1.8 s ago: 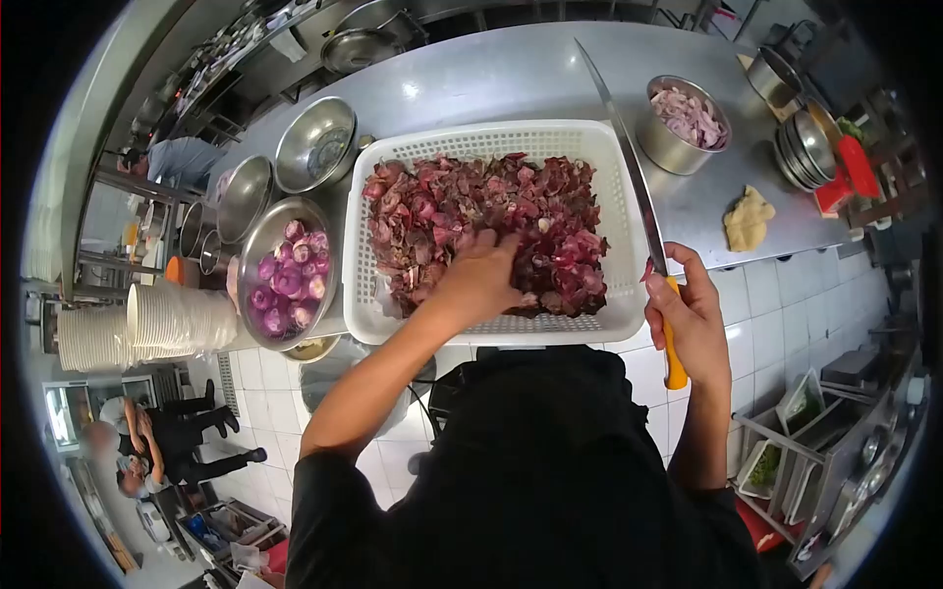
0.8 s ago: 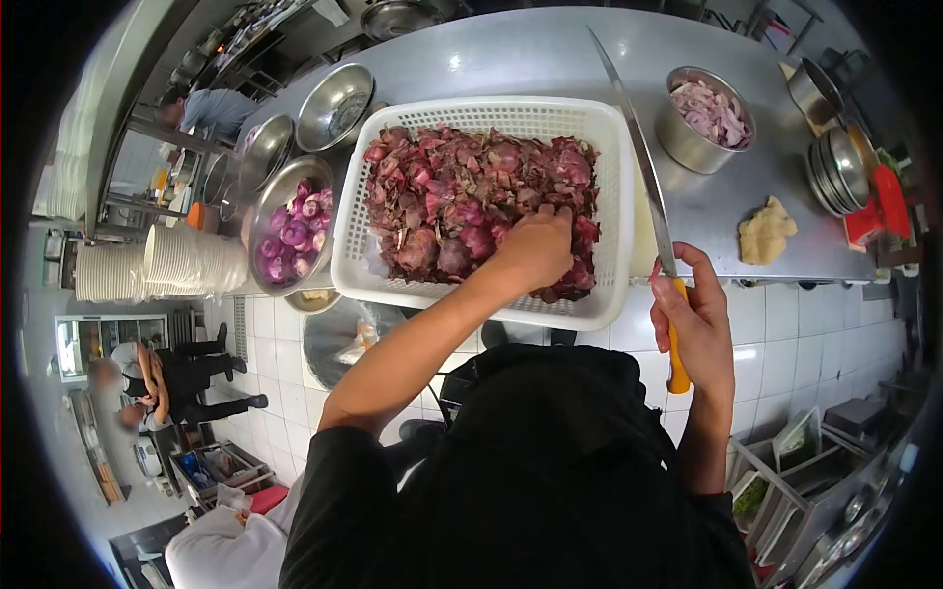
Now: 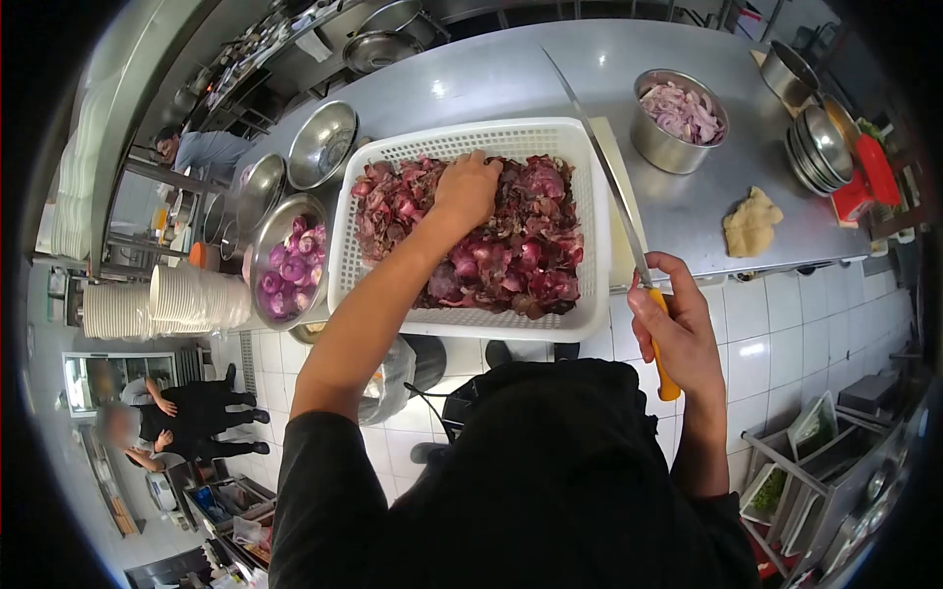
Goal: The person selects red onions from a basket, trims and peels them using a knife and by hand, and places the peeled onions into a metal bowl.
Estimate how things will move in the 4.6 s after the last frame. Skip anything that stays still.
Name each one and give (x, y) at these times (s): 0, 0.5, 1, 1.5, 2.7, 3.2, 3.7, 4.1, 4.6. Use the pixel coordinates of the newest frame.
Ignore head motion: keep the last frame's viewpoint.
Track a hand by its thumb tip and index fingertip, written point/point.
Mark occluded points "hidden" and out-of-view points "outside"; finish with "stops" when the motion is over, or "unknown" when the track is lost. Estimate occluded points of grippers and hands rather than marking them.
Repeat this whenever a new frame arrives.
long knife with yellow handle: (625, 221) (624, 213) (558, 241) (526, 272) (525, 282) (494, 264) (429, 233) (422, 209) (493, 223)
red onion: (475, 180) (472, 179) (440, 193) (430, 196) (430, 209) (450, 225) (437, 233) (449, 239) (424, 237)
left hand: (480, 195)/(493, 169) (482, 205)/(472, 154) (422, 189)/(427, 160) (415, 197)/(421, 168) (423, 212)/(430, 191) (450, 243)/(449, 212) (450, 246)/(433, 209) (466, 261)/(436, 214) (424, 261)/(413, 210)
right hand: (632, 294)/(638, 266) (631, 288)/(637, 258) (592, 306)/(596, 279) (583, 337)/(589, 291) (582, 346)/(593, 294) (548, 330)/(562, 267) (486, 296)/(499, 234) (474, 265)/(483, 217) (509, 235)/(520, 213)

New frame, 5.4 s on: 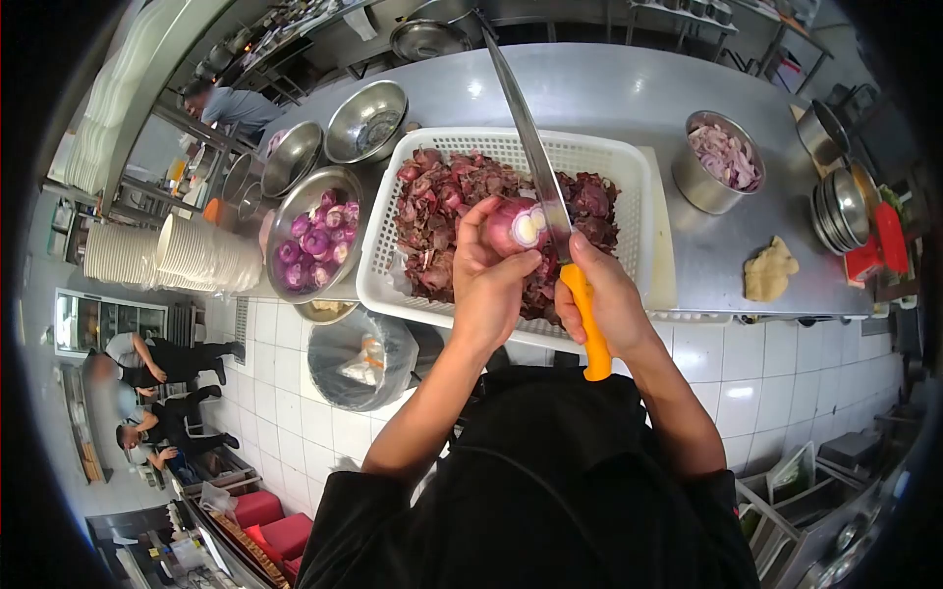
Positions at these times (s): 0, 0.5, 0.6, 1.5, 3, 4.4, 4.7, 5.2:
long knife with yellow handle: (548, 199) (538, 198) (540, 200) (560, 222) (562, 207) (540, 218) (545, 213) (549, 211)
red onion: (514, 230) (510, 233) (509, 236) (477, 245) (507, 243) (518, 243) (504, 244) (501, 236)
left hand: (536, 254)/(497, 197) (513, 255)/(486, 206) (510, 256)/(486, 208) (458, 249)/(465, 212) (498, 249)/(501, 223) (512, 266)/(507, 212) (499, 257)/(505, 219) (501, 248)/(495, 220)
right hand: (581, 236)/(569, 300) (562, 239)/(557, 285) (566, 238)/(560, 286) (579, 233)/(582, 287) (584, 236)/(566, 222) (557, 232)/(548, 229) (567, 226)/(551, 226) (566, 240)/(572, 221)

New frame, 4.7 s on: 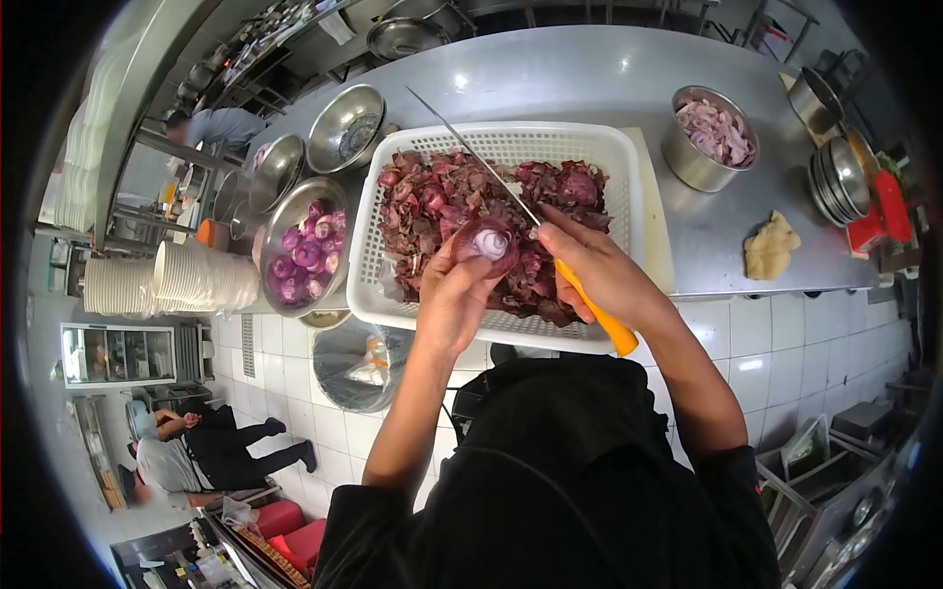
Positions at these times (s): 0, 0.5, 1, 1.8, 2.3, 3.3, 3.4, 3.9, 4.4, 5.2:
long knife with yellow handle: (525, 212) (529, 209) (457, 242) (458, 225) (487, 207) (460, 209) (436, 231) (474, 223) (506, 200) (449, 238)
red onion: (485, 247) (482, 239) (495, 235) (494, 238) (483, 245) (463, 245) (471, 244) (486, 256) (471, 243) (482, 242)
left hand: (480, 261)/(485, 220) (482, 252)/(475, 223) (502, 264)/(498, 241) (502, 263)/(495, 236) (493, 261)/(481, 227) (479, 269)/(455, 219) (479, 274)/(462, 225) (490, 288)/(476, 221) (483, 259)/(461, 221) (505, 259)/(481, 231)
right hand: (547, 225)/(533, 223) (547, 239)/(556, 216) (522, 302)/(537, 226) (514, 282)/(528, 227) (521, 245)/(506, 256) (526, 275)/(532, 226) (515, 289)/(520, 225) (530, 266)/(519, 234) (540, 249)/(557, 202) (512, 293)/(523, 224)

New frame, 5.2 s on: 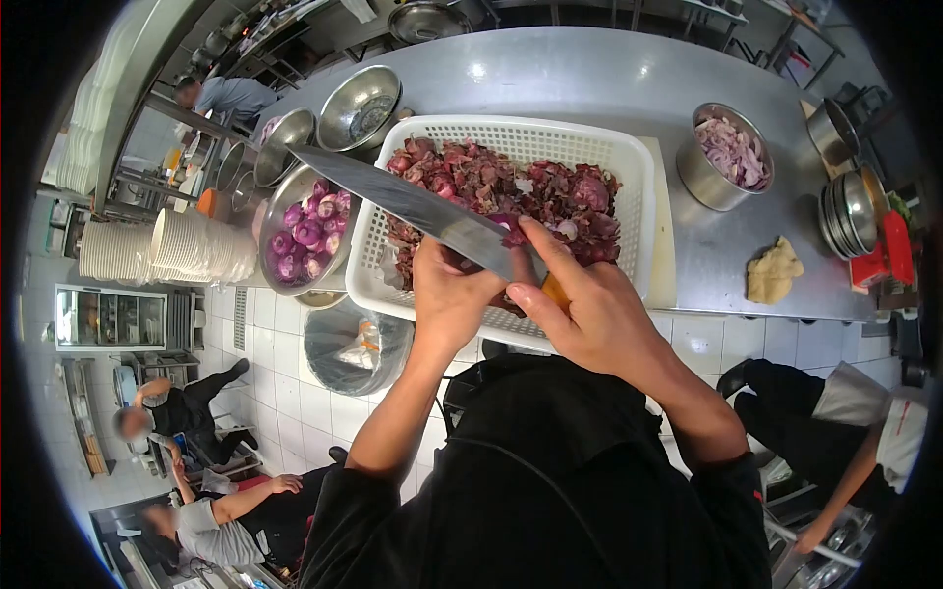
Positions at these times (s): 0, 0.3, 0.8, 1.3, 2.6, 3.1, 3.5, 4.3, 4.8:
long knife with yellow handle: (460, 233) (464, 215) (523, 203) (538, 202) (466, 230) (499, 217) (542, 210) (483, 227) (544, 226)
red onion: (492, 240) (486, 245) (484, 250) (463, 236) (490, 240) (488, 252) (484, 253) (502, 267) (485, 252)
left hand: (515, 259)/(492, 228) (512, 253)/(484, 219) (492, 269)/(464, 227) (461, 253)/(446, 202) (508, 256)/(494, 221) (497, 276)/(484, 225) (489, 281)/(476, 225) (506, 294)/(504, 242) (481, 273)/(473, 226)
right hand: (519, 296)/(536, 225) (519, 278)/(528, 227) (549, 237)/(531, 240) (563, 240)/(568, 206) (520, 297)/(537, 235) (546, 254)/(538, 288) (567, 237)/(562, 227) (542, 291)/(547, 246) (564, 248)/(573, 242)

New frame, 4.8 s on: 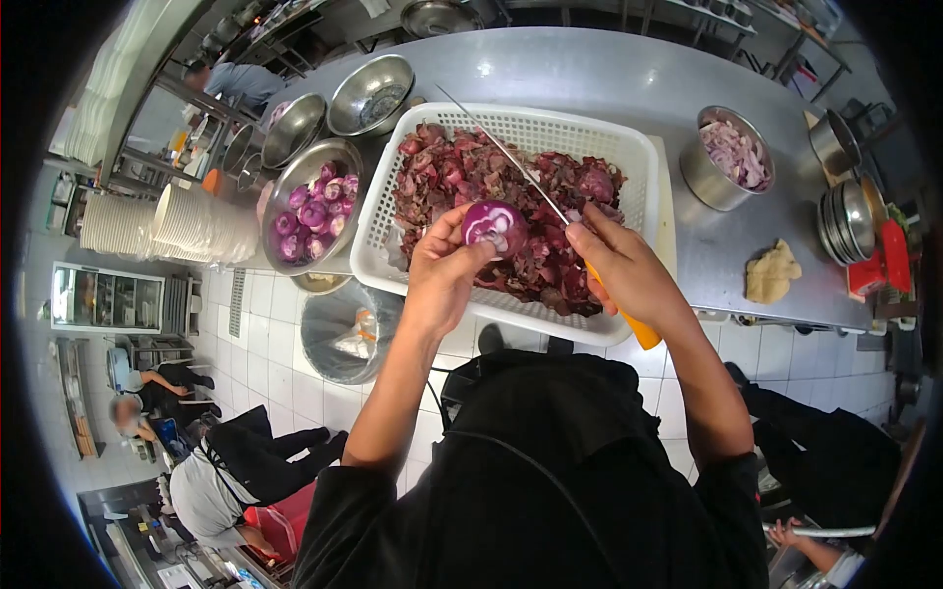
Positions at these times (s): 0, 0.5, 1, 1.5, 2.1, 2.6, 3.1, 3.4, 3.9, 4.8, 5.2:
long knife with yellow handle: (553, 208) (471, 226) (471, 223) (499, 198) (551, 199) (473, 218) (463, 224) (505, 216) (561, 199) (473, 231) (468, 231)
red onion: (494, 230) (502, 231) (500, 234) (499, 238) (488, 242) (501, 238) (495, 241) (498, 245) (484, 248) (502, 246) (495, 254)
left hand: (490, 250)/(483, 205) (513, 249)/(494, 220) (517, 255)/(495, 219) (511, 255)/(484, 209) (491, 268)/(465, 213) (509, 252)/(488, 211) (515, 251)/(484, 218) (506, 262)/(482, 226) (475, 277)/(465, 216) (504, 271)/(500, 227) (506, 278)/(503, 232)
right hand: (572, 226)/(579, 226) (523, 296)/(544, 229) (520, 291)/(542, 225) (539, 254)/(520, 237) (572, 220)/(564, 232) (532, 292)/(549, 228) (520, 290)/(537, 225) (542, 254)/(530, 245) (571, 216)/(562, 211) (537, 305)/(551, 231) (530, 300)/(545, 238)

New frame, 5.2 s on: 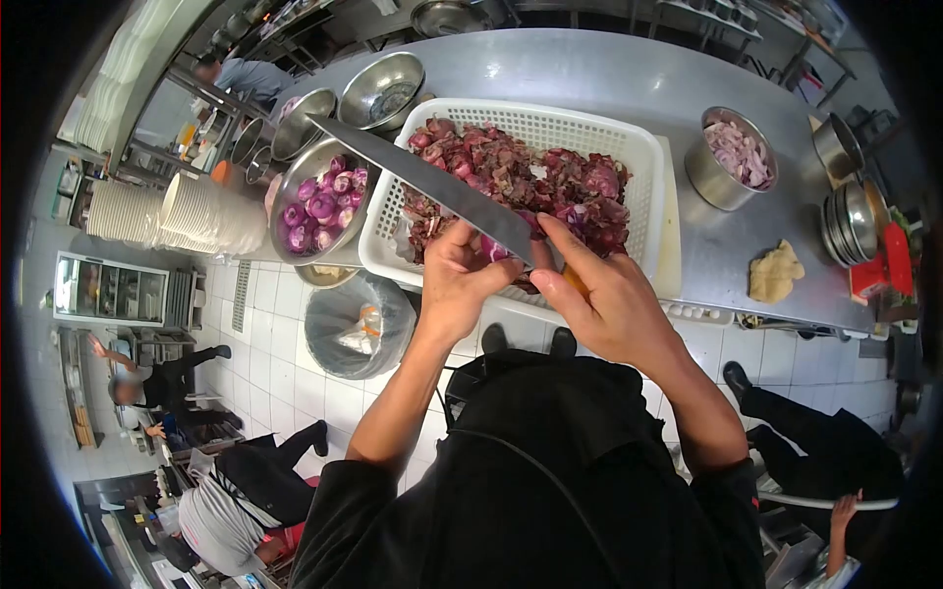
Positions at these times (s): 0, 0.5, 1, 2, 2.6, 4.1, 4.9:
long knife with yellow handle: (479, 215) (580, 188) (587, 189) (549, 179) (571, 185) (679, 173) (637, 182)
red onion: (504, 240) (504, 252) (424, 231) hidden hidden hidden hidden
left hand: (515, 264)/(513, 219) (498, 288)/(487, 214) (415, 252)/(399, 210) (353, 194)/(354, 174) (479, 257)/(492, 227) (557, 253)/(565, 232) (493, 227)/(507, 207)
right hand: (539, 282)/(553, 224) (595, 214)/(580, 220) (600, 216)/(600, 201) (538, 218)/(570, 185) (555, 213)/(589, 190) (683, 223)/(697, 184) (641, 237)/(655, 216)

